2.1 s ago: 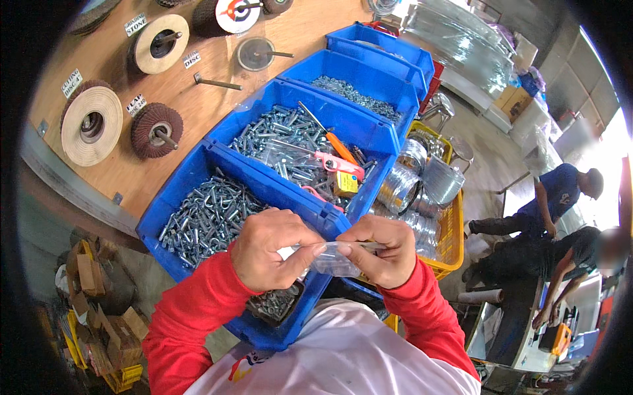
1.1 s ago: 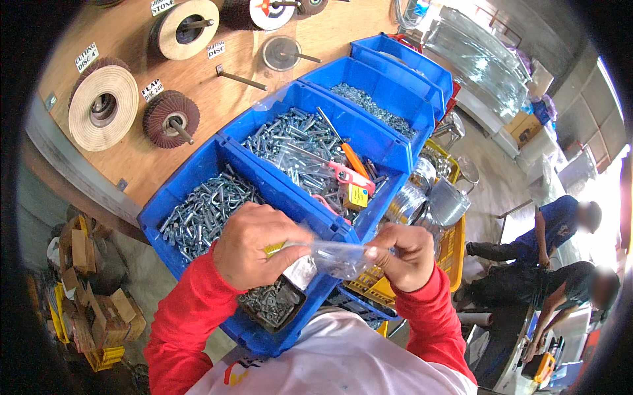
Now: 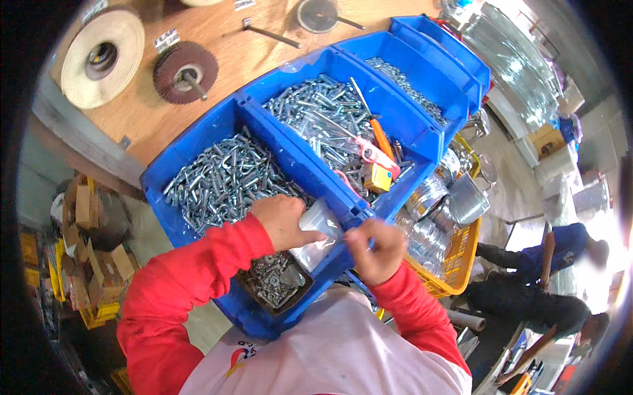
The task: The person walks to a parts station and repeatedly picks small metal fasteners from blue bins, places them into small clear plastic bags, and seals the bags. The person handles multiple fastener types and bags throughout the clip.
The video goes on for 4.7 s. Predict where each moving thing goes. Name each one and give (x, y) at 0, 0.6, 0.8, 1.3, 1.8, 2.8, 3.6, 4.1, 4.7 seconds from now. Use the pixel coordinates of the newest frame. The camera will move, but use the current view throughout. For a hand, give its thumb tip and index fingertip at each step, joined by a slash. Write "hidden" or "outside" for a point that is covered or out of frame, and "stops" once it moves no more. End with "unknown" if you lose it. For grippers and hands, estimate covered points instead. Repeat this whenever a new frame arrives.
stack of clear plastic bags: (316, 235) (323, 241) (317, 240) (315, 233) (304, 225) (344, 231) (332, 231) (309, 237) (316, 231)
small clear zip bag: hidden hidden hidden hidden hidden hidden (297, 239) (289, 221) (334, 220)
left hand: (310, 235)/(295, 216) (324, 246)/(324, 225) (323, 254)/(327, 231) (317, 239)/(323, 227) (316, 236)/(313, 234) (317, 238)/(312, 232) (277, 208)/(283, 218) (242, 167)/(254, 183) (328, 268)/(324, 255)
right hand: (350, 228)/(357, 238) (334, 250)/(339, 242) (344, 248)/(336, 244) (333, 246)/(328, 234) (314, 247)/(349, 220) (331, 250)/(338, 223) (303, 259)/(331, 217) (333, 252)/(324, 229) (318, 285)/(328, 260)

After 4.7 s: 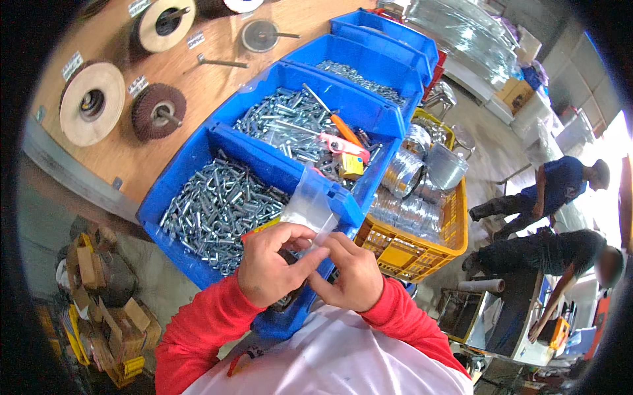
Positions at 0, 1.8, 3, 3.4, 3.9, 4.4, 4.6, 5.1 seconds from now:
small clear zip bag: (312, 204) (296, 202) (222, 163) (247, 186) (241, 181) (236, 174) stops
metal hook bolts: hidden hidden (280, 186) (261, 178) hidden hidden hidden hidden
left hand: (317, 249)/(311, 238) (276, 221)/(287, 203) (216, 165)/(216, 155) (244, 192)/(249, 173) (239, 192)/(242, 173) (242, 186)/(235, 157) (244, 187)/(238, 159) (234, 177)/(234, 158)
right hand: (314, 269)/(317, 243) (318, 210)/(324, 218) (277, 202)/(277, 199) (251, 187)/(250, 173) (236, 170)/(231, 154) (283, 197)/(284, 195) (296, 212)/(298, 212) (283, 211)/(283, 205)

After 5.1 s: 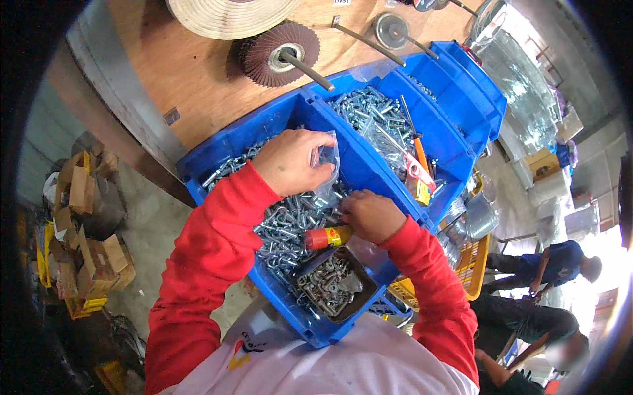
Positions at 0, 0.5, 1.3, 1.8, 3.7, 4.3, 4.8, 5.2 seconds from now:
small clear zip bag: (327, 166) hidden hidden hidden hidden hidden hidden (364, 181)
left hand: (328, 167)/(331, 146) (324, 172)/(330, 163) (338, 161)/(344, 135) (363, 171)/(350, 145) (291, 133)/(294, 119) (276, 131)/(284, 118) (334, 161)/(342, 139) (367, 184)/(371, 170)
right hand: (350, 215)/(350, 209) (326, 166)/(327, 166) (339, 149)/(349, 142) (329, 137)/(336, 130) (354, 112)/(355, 109) (366, 108)/(365, 109) (396, 113)/(389, 109) (394, 160)/(382, 149)

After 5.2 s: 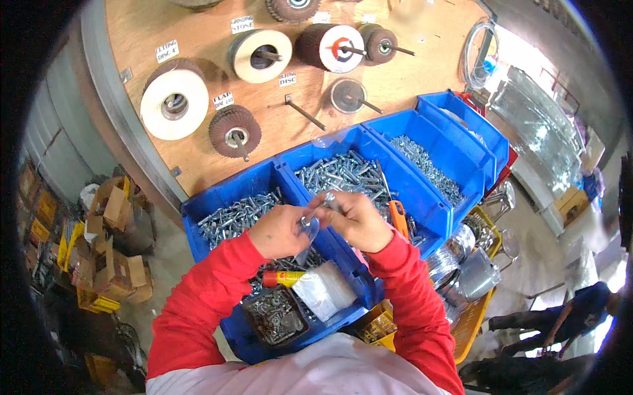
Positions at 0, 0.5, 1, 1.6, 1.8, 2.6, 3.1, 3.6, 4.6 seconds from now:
small clear zip bag: (307, 232) (307, 228) (299, 238) stops
silver bolts: (329, 201) (328, 218) hidden hidden hidden hidden hidden hidden hidden
left hand: (307, 234)/(315, 223) (309, 238)/(313, 220) (295, 243)/(297, 221) (290, 241)/(294, 220) (290, 242)/(294, 220) (290, 241)/(294, 221) (290, 241)/(296, 221) (293, 243)/(299, 223) (301, 248)/(306, 226)
right hand: (316, 212)/(311, 204) (318, 225)/(317, 214) (407, 158)/(411, 158) (431, 207)/(438, 202) (436, 209)/(437, 204) (483, 193)/(466, 180) (433, 203)/(438, 203) (437, 205)/(438, 206) (446, 214)/(446, 216)

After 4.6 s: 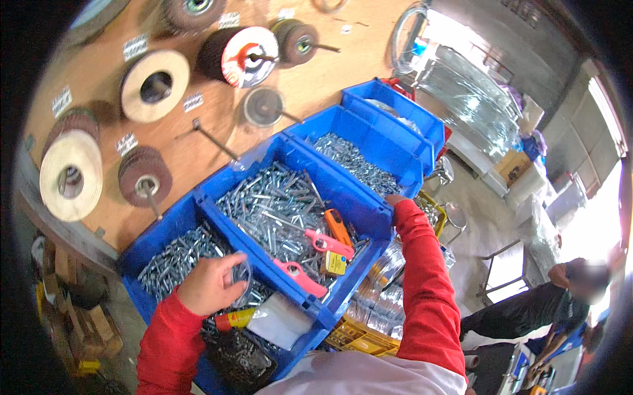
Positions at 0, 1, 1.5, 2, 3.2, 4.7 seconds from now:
small clear zip bag: (240, 281) (250, 281) (254, 283) (253, 278) (246, 275) (229, 306)
left hand: (243, 288)/(242, 262) (250, 287)/(252, 262) (252, 288)/(256, 261) (248, 284)/(255, 260) (249, 283)/(244, 268) (209, 306)/(191, 280)
right hand: (386, 207)/(386, 207) (393, 210)/(395, 209) (396, 208)/(396, 205) (283, 275)/(284, 267) (232, 250)/(228, 240) (260, 268)/(262, 270)

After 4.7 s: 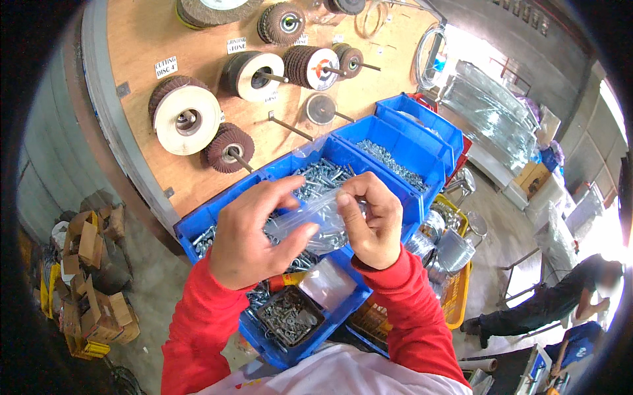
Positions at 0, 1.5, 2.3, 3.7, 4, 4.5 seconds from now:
small clear zip bag: (316, 222) (362, 248) (357, 273) (389, 263) (399, 250) (399, 133)
left hand: (302, 220)/(296, 196) (329, 236)/(322, 238) (345, 257)/(340, 257) (365, 258)/(361, 255) (386, 244)/(384, 231) (463, 307)/(468, 273)
right hand: (342, 195)/(343, 198) (401, 228)/(403, 228) (363, 260)/(368, 257) (410, 265)/(426, 261) (428, 246)/(442, 242) (406, 122)/(412, 122)

